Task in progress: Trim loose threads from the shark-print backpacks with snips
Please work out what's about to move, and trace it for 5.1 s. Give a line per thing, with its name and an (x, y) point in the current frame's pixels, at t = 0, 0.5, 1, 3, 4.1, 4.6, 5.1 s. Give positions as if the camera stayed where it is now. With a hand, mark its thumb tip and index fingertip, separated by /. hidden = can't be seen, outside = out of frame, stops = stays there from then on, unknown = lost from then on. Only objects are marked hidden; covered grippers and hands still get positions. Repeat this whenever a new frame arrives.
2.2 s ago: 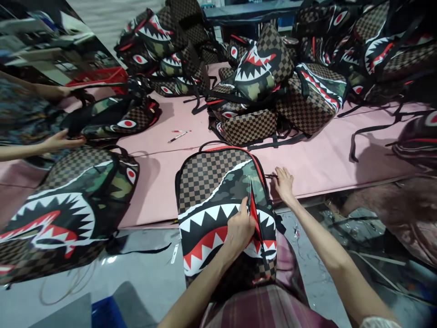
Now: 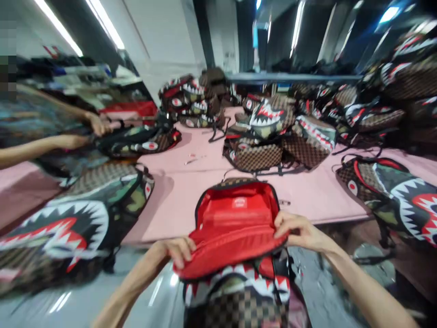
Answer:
shark-print checkered backpack: (237, 255) (237, 249) (240, 250) (241, 260) (256, 250) (256, 239) (253, 235)
small metal thread snips: hidden hidden hidden hidden (299, 217) (290, 257) (282, 293)
left hand: (175, 259)/(177, 286) (199, 249)/(198, 266) (242, 233)/(242, 237) (217, 281)/(213, 300) unknown
right hand: (280, 243)/(273, 238) (275, 303)/(274, 318) (298, 228)/(295, 229) (275, 241)/(267, 220) (287, 209)/(288, 217) unknown

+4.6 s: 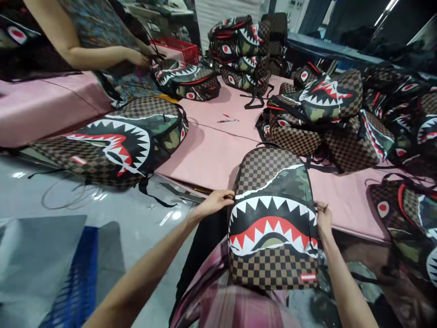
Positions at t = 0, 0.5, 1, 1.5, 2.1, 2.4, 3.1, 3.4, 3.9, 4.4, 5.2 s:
shark-print checkered backpack: (273, 219) (270, 214) (269, 215) (272, 218) (274, 224) (271, 230) (254, 251) (254, 254) (256, 248) (252, 246) (247, 249)
small metal thread snips: (307, 249) (283, 272) (306, 267) (318, 260) (332, 251) (329, 252) (312, 210) (309, 202) (304, 232) (287, 240) (312, 235)
left hand: (233, 202)/(236, 201) (236, 174)/(237, 174) (287, 301)/(297, 290) (276, 283)/(294, 283) (240, 188)/(239, 193) unknown

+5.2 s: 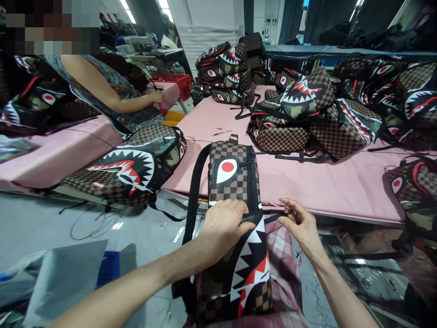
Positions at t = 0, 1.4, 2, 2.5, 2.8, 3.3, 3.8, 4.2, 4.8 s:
shark-print checkered backpack: (234, 232) (238, 218) (236, 218) (238, 215) (234, 215) (191, 235) (205, 235) (197, 244) (196, 247)
small metal thread snips: (292, 213) (257, 291) (290, 234) (267, 228) (287, 200) (282, 218) (245, 232) (239, 242) hidden
left hand: (251, 223)/(246, 216) (224, 260)/(228, 260) (247, 254)/(251, 258) (246, 254)/(250, 260) (255, 248)/(254, 243) (215, 223)/(211, 232) (215, 263)/(214, 273) (202, 278)/(212, 286) (204, 279)/(206, 294)
right hand: (278, 216)/(278, 203) (253, 258)/(248, 260) (275, 230)/(262, 230) (270, 219)/(262, 224) (270, 203)/(269, 206) (264, 219)/(254, 215) (251, 217)/(243, 219) (238, 246)/(238, 236) (228, 257)/(228, 254)

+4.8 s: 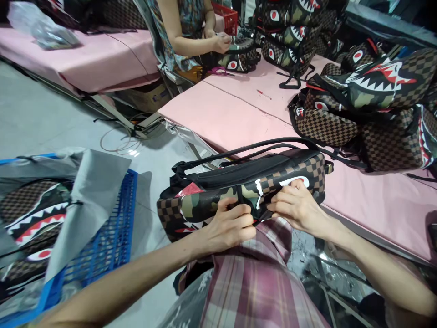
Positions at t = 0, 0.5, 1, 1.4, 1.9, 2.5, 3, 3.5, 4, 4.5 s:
small metal thread snips: hidden hidden (278, 225) (268, 229) (297, 220) (285, 219) (276, 223) (276, 218) (276, 214) (276, 209)
left hand: (248, 221)/(246, 233) (251, 224)/(246, 235) (251, 220)/(246, 231) (249, 215)/(246, 227) (262, 221)/(257, 214) (260, 209)/(256, 218) (270, 218)/(253, 214) (260, 208)/(254, 211) (253, 212)/(251, 220) (262, 213)/(253, 218)
right hand: (273, 213)/(269, 211) (268, 208)/(270, 214) (275, 218)/(261, 211) (274, 219)/(263, 222) (289, 217)/(286, 209) (290, 226)/(287, 217) (283, 228)/(278, 223) (274, 224)/(272, 221) (269, 221)/(269, 224) (281, 213)/(278, 209)

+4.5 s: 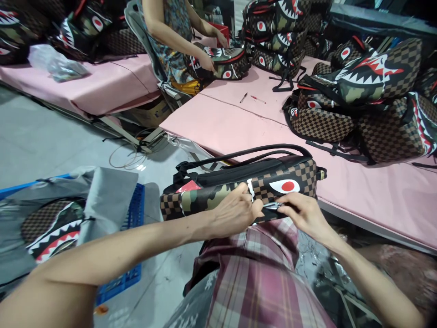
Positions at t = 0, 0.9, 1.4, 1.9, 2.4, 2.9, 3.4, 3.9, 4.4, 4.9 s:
shark-print checkered backpack: (240, 193) (275, 170) (257, 174) (303, 188) (284, 190) (288, 187) (286, 179) (294, 175) (299, 182) (305, 184)
small metal thread snips: (273, 207) (319, 155) (300, 186) (335, 199) (298, 209) (301, 239) (304, 278) (377, 267) (341, 261) (341, 259)
left hand: (259, 211)/(251, 217) (249, 153)/(257, 143) (231, 155)/(228, 164) (253, 142)/(263, 143) (294, 176)/(322, 168) (280, 189)/(272, 198) (287, 231)/(288, 233) (299, 233)/(296, 235) (303, 231)/(299, 246) (327, 123)/(314, 111)
right hand: (278, 210)/(275, 207) (308, 146)/(301, 143) (302, 181)/(294, 175) (330, 180)/(323, 175) (300, 200)/(289, 204) (308, 215)/(292, 212) (301, 248)/(287, 236) (348, 247)/(333, 241) (324, 241)/(327, 245) (323, 238)/(325, 244)

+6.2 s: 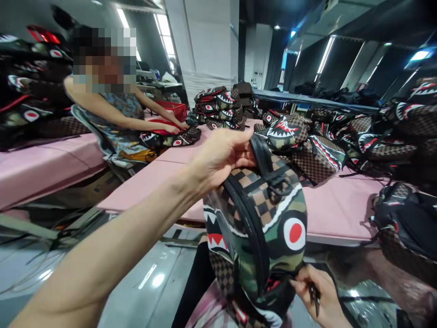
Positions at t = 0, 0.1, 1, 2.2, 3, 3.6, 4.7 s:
shark-print checkered backpack: (258, 232) (258, 217) (236, 193) (254, 190) (267, 188) (256, 215) (258, 205)
small metal thread snips: (315, 297) (306, 276) (279, 188) (304, 173) (304, 207) (339, 220) hidden
left hand: (253, 133)/(262, 142) (266, 109)/(279, 135) (258, 143)/(251, 163) (250, 163)/(254, 151) (260, 169)/(266, 160) (302, 226)/(287, 201) (282, 226)/(280, 179)
right hand: (292, 277)/(297, 289) (289, 267)/(294, 280) (269, 185)/(271, 179) (293, 166)/(291, 173) (286, 198)/(294, 175) (333, 203)/(333, 212) (271, 155)/(262, 156)

